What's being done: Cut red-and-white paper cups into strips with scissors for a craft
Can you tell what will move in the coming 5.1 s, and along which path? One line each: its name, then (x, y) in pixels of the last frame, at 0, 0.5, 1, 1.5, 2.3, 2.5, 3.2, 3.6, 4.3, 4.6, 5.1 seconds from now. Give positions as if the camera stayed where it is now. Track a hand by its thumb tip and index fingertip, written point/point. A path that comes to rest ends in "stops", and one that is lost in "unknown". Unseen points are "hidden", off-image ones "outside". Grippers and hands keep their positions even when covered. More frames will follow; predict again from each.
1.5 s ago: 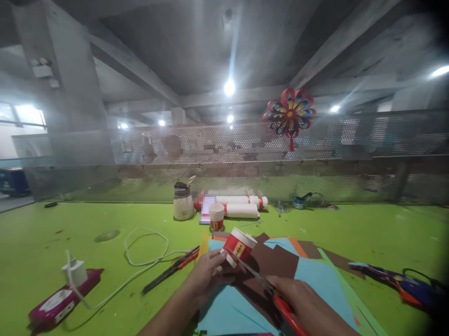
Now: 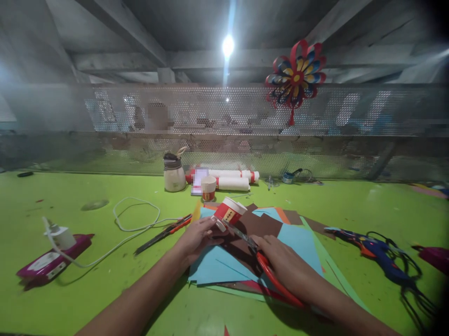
right hand: (261, 258)/(248, 244) (260, 257)/(250, 256) (265, 258)/(258, 264) (263, 259)/(256, 264) (258, 260)/(256, 264) (259, 261)/(257, 264) (262, 263)/(260, 268) (262, 261)/(262, 266) (261, 262)/(259, 267) stops

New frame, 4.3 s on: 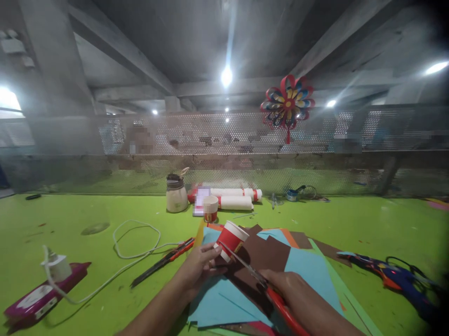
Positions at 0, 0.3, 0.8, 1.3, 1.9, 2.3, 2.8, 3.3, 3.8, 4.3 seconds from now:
red-and-white paper cup: (230, 241) (230, 241) (231, 240) (231, 240) (234, 239) (233, 240) (232, 242) (232, 242) (222, 251) (222, 253)
left hand: (224, 247)/(229, 248) (224, 248)/(228, 246) (224, 249)/(228, 248) (226, 251)/(228, 246) (230, 256)/(230, 243) (231, 257)/(230, 243) (227, 250)/(228, 242) (227, 253)/(225, 246) (228, 254)/(224, 246) (223, 250)/(219, 237)
right hand: (270, 298)/(267, 305) (272, 296)/(267, 305) (272, 295)/(266, 302) (273, 292)/(259, 291) (273, 294)/(258, 284) (270, 295)/(257, 290) (272, 293)/(263, 299) (271, 293)/(259, 288) (273, 294)/(264, 297) (271, 291)/(266, 294)

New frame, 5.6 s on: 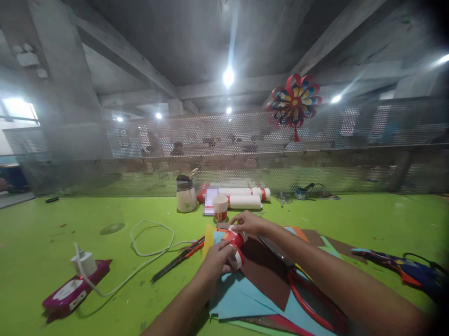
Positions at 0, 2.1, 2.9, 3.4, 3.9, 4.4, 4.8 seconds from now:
red-and-white paper cup: (235, 257) (236, 256) (243, 252) (240, 246) (234, 250) (234, 246) (234, 243)
large red-and-yellow-handled scissors: (290, 268) (290, 268) (290, 268) (293, 268) (293, 268) (286, 265) (279, 262)
left hand: (237, 250)/(240, 247) (239, 246)/(234, 241) (240, 242)/(246, 241) (243, 249)/(241, 232) (238, 245)/(234, 240) (238, 242)/(237, 241) (238, 240)/(237, 237)
right hand: (230, 226)/(230, 225) (267, 187)/(270, 184) (276, 249)/(270, 255) (327, 292)/(292, 259) (310, 282)/(295, 266) unknown

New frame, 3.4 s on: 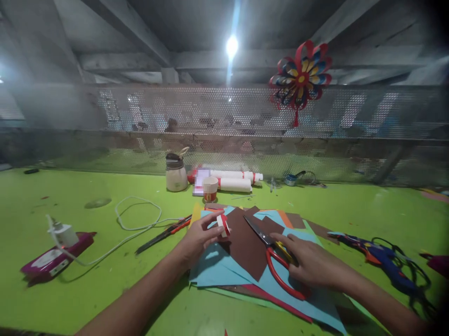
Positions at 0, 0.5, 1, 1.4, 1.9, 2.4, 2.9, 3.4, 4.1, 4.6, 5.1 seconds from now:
red-and-white paper cup: (223, 225) (217, 228) (218, 224) (218, 222) (217, 223) (216, 222) (216, 216) stops
large red-and-yellow-handled scissors: (272, 245) (272, 245) (265, 242) (258, 240) (259, 242) (256, 244) (260, 252) stops
left hand: (225, 228)/(225, 212) (221, 223)/(219, 219) (221, 221)/(221, 220) (221, 219)/(221, 217) (222, 220)/(222, 218) (222, 220)/(221, 215) (220, 219)/(221, 207) (221, 219)/(222, 207) (222, 218)/(222, 206) (214, 211)/(219, 205) (217, 212)/(220, 204)
right hand: (298, 266)/(271, 238) (285, 258)/(274, 244) unknown

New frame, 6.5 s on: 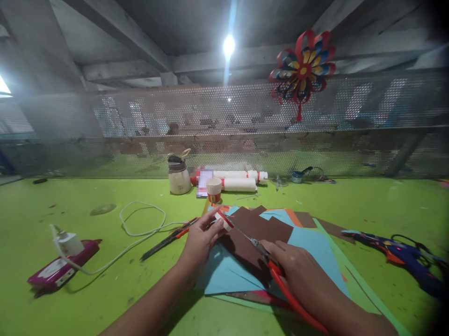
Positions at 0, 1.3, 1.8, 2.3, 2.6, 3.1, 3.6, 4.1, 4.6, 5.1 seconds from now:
red-and-white paper cup: (223, 219) (222, 227) stops
left hand: (224, 218)/(222, 205) (224, 222)/(226, 219) stops
right hand: (273, 264)/(258, 253) (271, 264)/(257, 253) (269, 263)/(257, 255) (267, 263)/(259, 260) (265, 262)/(258, 262) (268, 263)/(256, 259) (269, 266)/(255, 258) (266, 265)/(255, 261) (266, 265)/(255, 263) (266, 265)/(256, 264)

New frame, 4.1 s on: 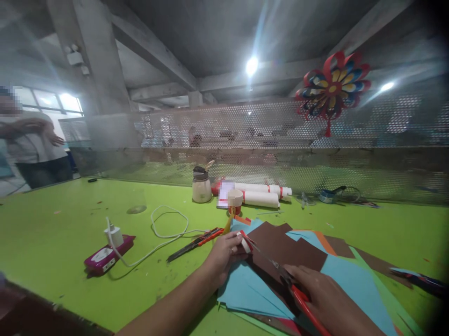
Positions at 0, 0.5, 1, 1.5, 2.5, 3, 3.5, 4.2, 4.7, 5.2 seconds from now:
large red-and-yellow-handled scissors: (293, 285) (291, 283) (291, 284) (291, 285) (298, 288) (298, 292) stops
left hand: (246, 235)/(248, 238) (246, 236)/(249, 238) (246, 236)/(249, 237) (246, 237)/(249, 237) (245, 235)/(251, 237) (246, 233)/(252, 234) (246, 231)/(252, 231) stops
right hand: (293, 290)/(280, 283) (293, 290)/(280, 286) (294, 291)/(281, 288) (296, 291)/(282, 289) (298, 290)/(286, 286) (306, 300)/(286, 280) (310, 306)/(284, 276) (309, 305)/(285, 278) (309, 306)/(285, 279) (308, 301)/(287, 283)

